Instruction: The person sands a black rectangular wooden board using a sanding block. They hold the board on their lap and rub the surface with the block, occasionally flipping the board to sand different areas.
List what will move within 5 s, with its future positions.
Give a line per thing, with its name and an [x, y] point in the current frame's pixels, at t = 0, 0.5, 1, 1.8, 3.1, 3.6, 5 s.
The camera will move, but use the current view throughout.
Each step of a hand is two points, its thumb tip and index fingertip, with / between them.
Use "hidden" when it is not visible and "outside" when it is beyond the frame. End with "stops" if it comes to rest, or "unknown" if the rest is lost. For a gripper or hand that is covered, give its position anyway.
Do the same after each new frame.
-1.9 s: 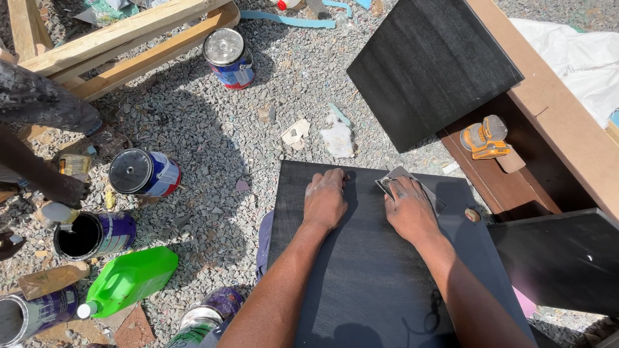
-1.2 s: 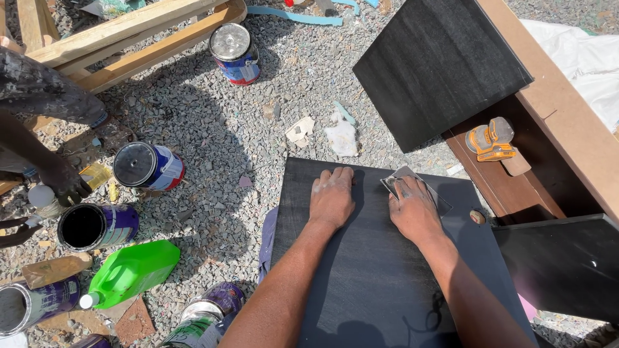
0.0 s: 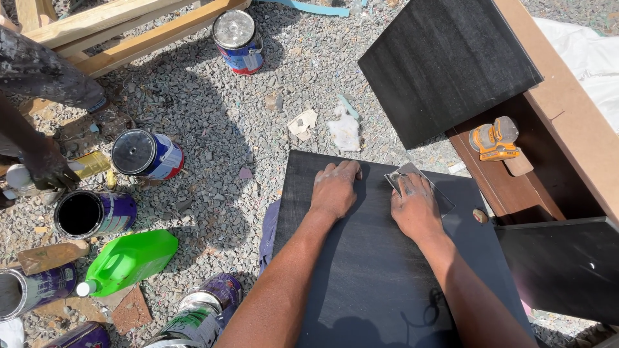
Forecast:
black wooden board: [390, 255] [393, 255] [391, 254] [382, 259] [385, 306] [387, 318] [377, 308]
gray sandpaper sheet: [416, 187] [418, 187] [369, 192] [437, 200] [487, 266] outside outside
left hand: [346, 186]/[358, 180] [327, 162]/[332, 156] [319, 164]/[304, 150] [313, 181]/[281, 167] [390, 303]/[363, 253] [402, 321]/[375, 273] [439, 327]/[422, 278]
right hand: [397, 189]/[400, 185] [395, 188]/[398, 185] [340, 209]/[352, 203] [419, 186]/[436, 181] [464, 258]/[478, 247] outside outside

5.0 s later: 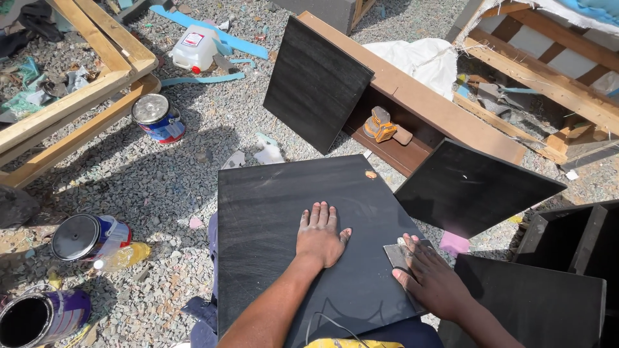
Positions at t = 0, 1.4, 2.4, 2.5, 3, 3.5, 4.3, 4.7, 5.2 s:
gray sandpaper sheet: [410, 263] [380, 218] [366, 202] [364, 203] [355, 209] [342, 216] stops
left hand: [349, 228]/[332, 207] [329, 221]/[325, 226] [340, 219]/[336, 207] [339, 221]/[336, 214] [338, 215]/[330, 220] [344, 218]/[336, 222] [345, 224]/[346, 214] stops
right hand: [398, 276]/[397, 252] [376, 210]/[380, 211] [390, 196]/[393, 193] [390, 197]/[393, 193] [376, 195]/[381, 195] [342, 219]/[351, 215] [347, 218]/[353, 211] stops

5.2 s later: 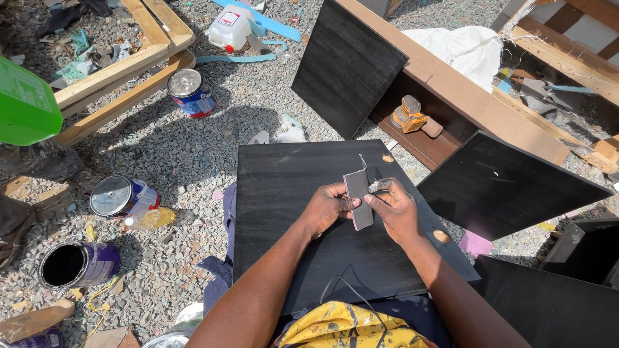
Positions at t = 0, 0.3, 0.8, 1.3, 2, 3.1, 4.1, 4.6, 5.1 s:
gray sandpaper sheet: [359, 196] [358, 196] [358, 196] [358, 193] [369, 192] [418, 174] [354, 205] [356, 203] [357, 201]
left hand: [361, 202]/[363, 194] [362, 202]/[363, 195] [362, 202]/[362, 196] [363, 199]/[354, 197] [351, 189]/[346, 198] [327, 197]/[311, 185] [255, 205]/[248, 216] [245, 281]/[243, 268] [237, 238]/[242, 227]
right hand: [367, 198]/[373, 190] [366, 197]/[373, 191] [366, 197]/[372, 189] [365, 194]/[372, 188] [380, 186]/[388, 177] [412, 177]/[420, 171] [357, 217]/[355, 207] [361, 217]/[362, 204] [363, 217]/[364, 202]

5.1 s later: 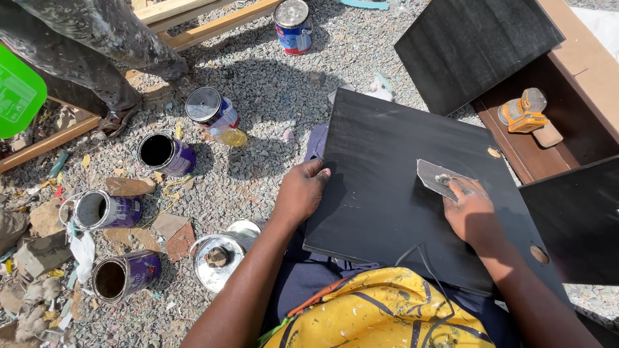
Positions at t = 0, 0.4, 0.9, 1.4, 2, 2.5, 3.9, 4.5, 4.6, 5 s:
gray sandpaper sheet: [445, 181] [444, 181] [445, 182] [444, 181] [467, 229] [391, 226] [353, 211] [374, 172] [417, 174] [453, 205]
left hand: [326, 169]/[330, 162] [322, 212]/[319, 202] [334, 263]/[340, 229] [351, 267]/[364, 238] [346, 168]/[332, 183] [346, 139]/[346, 149] [337, 127]/[335, 134] [349, 125]/[336, 131] [355, 137]/[340, 134] [415, 204]/[389, 169]
right hand: [446, 198]/[451, 184] [448, 200]/[452, 184] [448, 199]/[451, 183] [447, 199]/[451, 183] [462, 246]/[472, 218] [371, 239]/[360, 204] [311, 215]/[321, 191] [352, 171]/[363, 156] [393, 173]/[407, 160] [437, 206]/[452, 199]

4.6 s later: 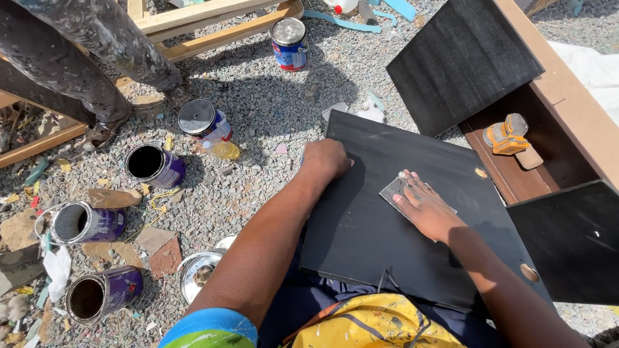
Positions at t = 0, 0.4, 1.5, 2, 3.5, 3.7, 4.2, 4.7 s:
black wooden board: [410, 203] [419, 211] [423, 212] [420, 217] [434, 217] [433, 211] [426, 203] [438, 203]
gray sandpaper sheet: [414, 199] [449, 230] [353, 258] [448, 258] [506, 253] [504, 250] [499, 246] [505, 244]
left hand: [354, 159]/[338, 156] [415, 231]/[387, 194] [384, 166]/[358, 179] [390, 165]/[366, 178] [499, 269]/[487, 273] [468, 234]/[462, 237] [406, 186]/[396, 192] [469, 275]/[462, 249]
right hand: [392, 197]/[403, 184] [433, 232]/[446, 224] [334, 275]/[328, 236] [424, 257]/[427, 228] [490, 242]/[501, 236] [488, 238]/[500, 233] [483, 233]/[496, 229] [484, 235]/[498, 233]

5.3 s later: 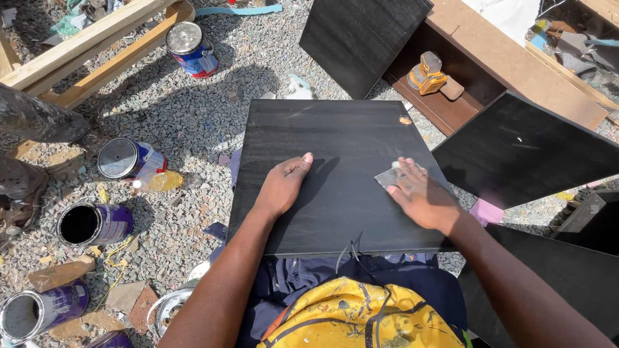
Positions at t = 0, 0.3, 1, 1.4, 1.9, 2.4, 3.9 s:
black wooden board: [346, 172] [342, 172] [344, 170] [341, 170] [349, 173] [343, 191] [344, 143]
gray sandpaper sheet: [406, 184] [405, 179] [399, 181] [347, 193] [402, 173] [406, 187] [283, 111]
left hand: [310, 157]/[313, 163] [293, 145]/[304, 156] [318, 161]/[311, 160] [308, 168]/[292, 158] [277, 159]/[240, 153] [276, 170]/[234, 168] [228, 90]/[246, 113]
right hand: [390, 189]/[396, 171] [383, 185]/[397, 168] [375, 178]/[388, 166] [330, 185]/[351, 170] [392, 166]/[433, 160] [399, 177]/[437, 167] [267, 117]/[268, 105]

